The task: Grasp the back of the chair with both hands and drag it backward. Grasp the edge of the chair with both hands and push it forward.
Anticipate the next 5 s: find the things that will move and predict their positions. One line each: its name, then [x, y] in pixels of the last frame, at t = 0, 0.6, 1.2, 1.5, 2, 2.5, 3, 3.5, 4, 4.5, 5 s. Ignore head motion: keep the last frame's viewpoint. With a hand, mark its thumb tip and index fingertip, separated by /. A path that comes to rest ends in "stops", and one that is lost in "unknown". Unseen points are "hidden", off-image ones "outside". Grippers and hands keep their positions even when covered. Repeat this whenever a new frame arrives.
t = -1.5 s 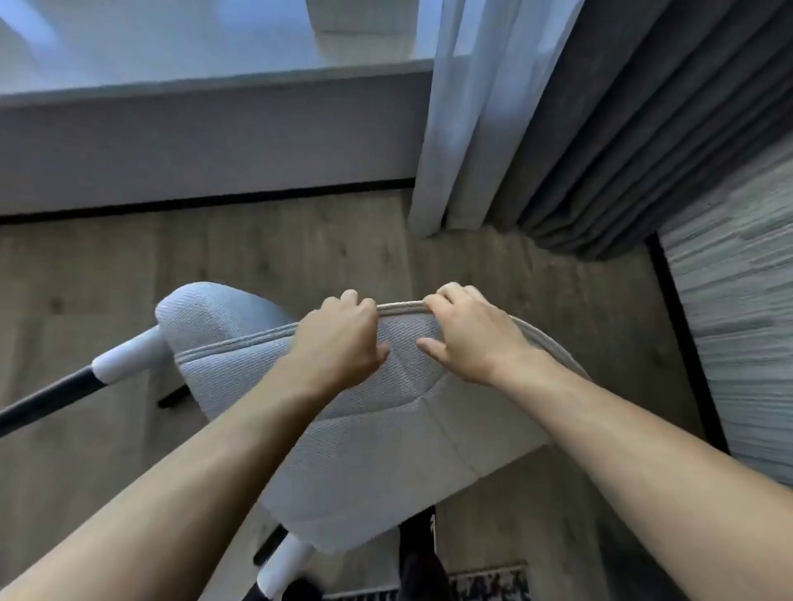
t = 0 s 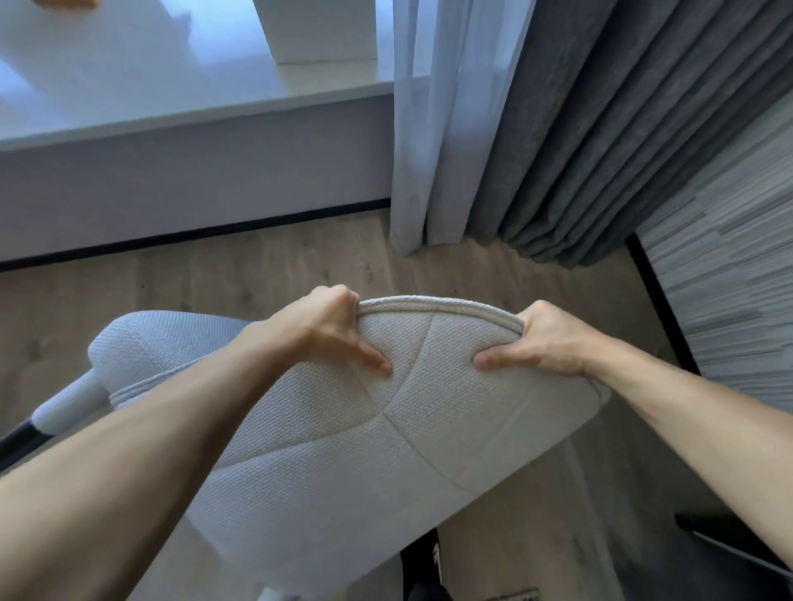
light grey upholstered chair: [359, 421] [322, 389] outside outside outside outside outside outside outside outside outside
left hand: [397, 378]/[354, 342] [341, 320]/[319, 275] outside outside outside outside outside outside outside outside outside
right hand: [475, 367]/[484, 359] [494, 268]/[518, 248] outside/[241, 445] outside unknown

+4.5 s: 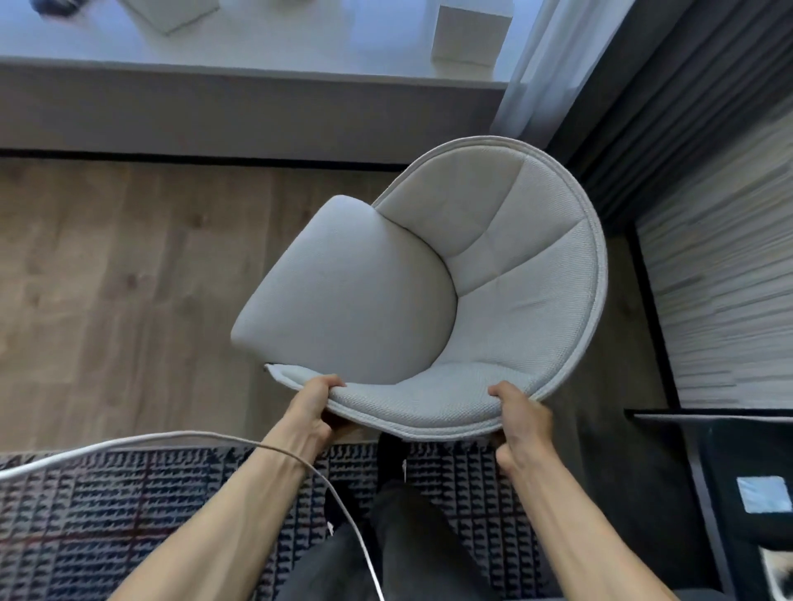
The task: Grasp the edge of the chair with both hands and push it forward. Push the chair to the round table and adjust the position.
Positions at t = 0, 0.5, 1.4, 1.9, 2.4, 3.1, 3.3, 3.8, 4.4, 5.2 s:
light grey upholstered chair: [428, 291] [374, 252] [142, 203] outside outside outside outside outside outside outside
left hand: [349, 391]/[349, 387] [304, 359]/[307, 360] [93, 319]/[89, 319] outside outside outside outside outside outside outside
right hand: [485, 390]/[492, 387] [433, 339]/[436, 338] [213, 271]/[222, 269] [45, 183]/[51, 176] outside outside outside outside outside outside

